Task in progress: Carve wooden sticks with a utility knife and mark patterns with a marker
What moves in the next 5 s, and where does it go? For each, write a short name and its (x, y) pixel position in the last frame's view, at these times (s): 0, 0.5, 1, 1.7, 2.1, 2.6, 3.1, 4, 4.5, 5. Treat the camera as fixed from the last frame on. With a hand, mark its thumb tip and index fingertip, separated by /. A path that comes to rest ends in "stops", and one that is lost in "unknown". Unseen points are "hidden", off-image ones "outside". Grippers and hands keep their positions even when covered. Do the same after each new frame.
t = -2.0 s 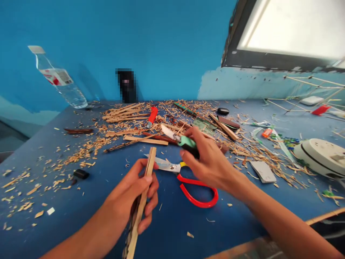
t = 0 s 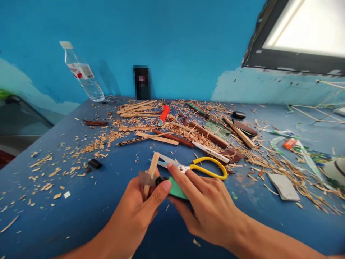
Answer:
flat wooden stick with black markings: (149, 180) (138, 204) (149, 188) (146, 186) (169, 173) (186, 165) (179, 169) hidden hidden (158, 164)
green and black utility knife: (177, 189) (204, 138) (179, 196) (181, 190) (211, 156) (213, 157) (225, 143) (204, 152) (204, 155) (213, 163)
left hand: (174, 182)/(159, 193) (161, 170)/(153, 175) (165, 195)/(149, 173) (164, 180)/(153, 185) (192, 173)/(179, 173) (194, 166)/(183, 160) (190, 169)/(178, 159) unknown
right hand: (173, 197)/(168, 167) (197, 144)/(195, 131) (177, 204)/(169, 177) (174, 195)/(175, 182) (200, 161)/(203, 147) (194, 163)/(201, 161) (211, 143)/(212, 147) (196, 155)/(202, 150) (195, 160)/(200, 154) (197, 163)/(204, 159)

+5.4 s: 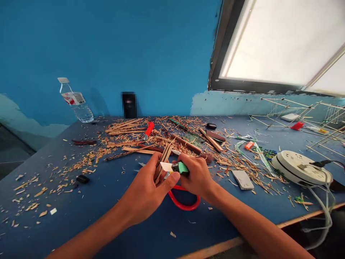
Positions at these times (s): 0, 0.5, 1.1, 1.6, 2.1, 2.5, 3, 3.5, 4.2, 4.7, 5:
flat wooden stick with black markings: (162, 164) (158, 163) (152, 98) (174, 97) (184, 102) (152, 69) (163, 89) (166, 112) (163, 115) (177, 108) (169, 89)
green and black utility knife: (182, 168) (176, 168) (168, 106) (185, 104) (216, 88) (186, 96) (179, 100) (176, 114) (176, 111) (197, 104) (189, 94)
left hand: (179, 174)/(170, 166) (170, 166)/(165, 167) (163, 95)/(160, 100) (184, 95)/(178, 96) (199, 111)/(191, 109) (198, 96)/(166, 100) (179, 88)/(162, 112) (176, 116)/(172, 117) (177, 117)/(173, 118) (185, 104)/(185, 108) (187, 96)/(176, 95)
right hand: (179, 172)/(178, 169) (177, 171)/(174, 164) (166, 107)/(171, 109) (181, 107)/(187, 106) (204, 87)/(205, 95) (174, 99)/(182, 102) (176, 98)/(181, 102) (175, 118)/(181, 116) (174, 115)/(180, 113) (183, 101)/(185, 106) (179, 98)/(187, 101)

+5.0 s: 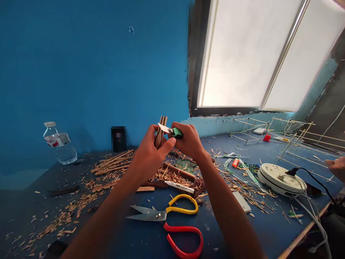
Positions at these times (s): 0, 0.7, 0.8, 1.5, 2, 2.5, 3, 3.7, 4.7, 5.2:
flat wooden stick with black markings: (160, 134) (155, 136) (153, 138) (163, 157) (152, 137) (145, 141) (148, 146) hidden (148, 148) (155, 159)
green and black utility knife: (176, 132) (167, 136) (164, 138) (172, 134) (179, 131) (167, 145) (169, 139) (191, 130) (166, 140) (162, 148)
left hand: (175, 138)/(166, 137) (165, 133)/(161, 140) (163, 134)/(161, 140) (170, 149)/(166, 149) (165, 143)/(157, 137) (163, 145)/(151, 146) (167, 138)/(156, 154) unknown
right hand: (169, 136)/(176, 138) (164, 137)/(169, 139) (162, 139)/(168, 140) unknown

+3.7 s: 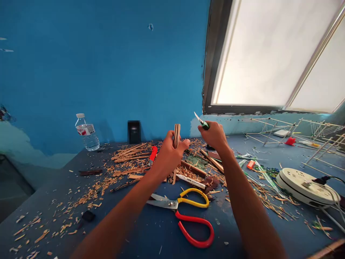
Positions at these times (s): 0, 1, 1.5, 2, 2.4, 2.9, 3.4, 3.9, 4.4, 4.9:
flat wooden stick with black markings: hidden (166, 139) (171, 150) (174, 158) (173, 135) (170, 135) (165, 142) (162, 147) (164, 138) (166, 132)
green and black utility knife: (205, 125) (181, 134) (175, 142) (200, 127) (192, 133) (183, 131) (172, 145) (188, 126) (189, 129) (185, 132)
right hand: (197, 127)/(202, 130) (179, 134)/(182, 137) (172, 145)/(177, 143) (189, 131)/(193, 132) (186, 138)/(188, 138) (179, 132)/(185, 134) (173, 144)/(177, 142) (177, 124)/(182, 130) (180, 130)/(186, 135) (182, 134)/(184, 134)

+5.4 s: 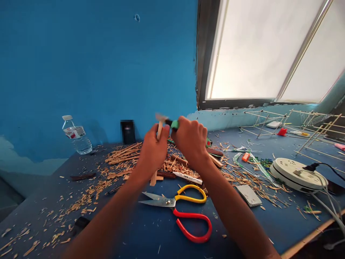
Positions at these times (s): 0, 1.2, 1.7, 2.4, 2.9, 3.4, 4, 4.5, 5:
flat wooden stick with black markings: (158, 140) (141, 149) (151, 140) (161, 127) (162, 132) (171, 156) (156, 131) (156, 129) (165, 132)
green and black utility knife: (175, 125) (186, 135) (194, 131) (182, 130) (177, 128) (205, 122) (181, 133) (175, 130) (179, 129)
left hand: (177, 127)/(171, 138) (146, 110)/(152, 120) (157, 127)/(167, 109) (174, 126)/(174, 130) (174, 126)/(172, 131) (181, 135)/(183, 142) (178, 134)/(167, 132) (170, 122)/(166, 131) (174, 129)/(172, 130)
right hand: (180, 124)/(183, 127) (168, 143)/(177, 146) (180, 136)/(186, 137) (176, 128)/(183, 133) (175, 130)/(178, 132) (196, 124)/(201, 124) (173, 133)/(182, 136) (171, 128)/(177, 132) (178, 129)/(184, 129)

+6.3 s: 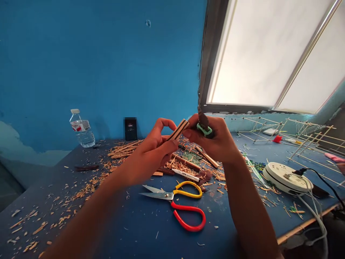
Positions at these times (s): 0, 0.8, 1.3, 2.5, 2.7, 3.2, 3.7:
flat wooden stick with black markings: (175, 135) (150, 127) (162, 131) (161, 128) (160, 124) (164, 137) (164, 143)
green and black utility knife: (204, 128) (202, 129) (200, 137) (172, 131) (171, 125) (204, 119) (195, 125)
left hand: (180, 140)/(176, 133) (160, 129)/(170, 122) (177, 138)/(176, 117) (170, 128)/(168, 131) (171, 123)/(167, 123) (173, 120)/(180, 126) (179, 121)/(174, 125)
right hand: (179, 135)/(188, 137) (189, 131)/(200, 135) (191, 144)/(195, 142) (170, 132)/(175, 132) (169, 126)/(174, 124) (190, 114)/(191, 119) (187, 126)/(197, 130)

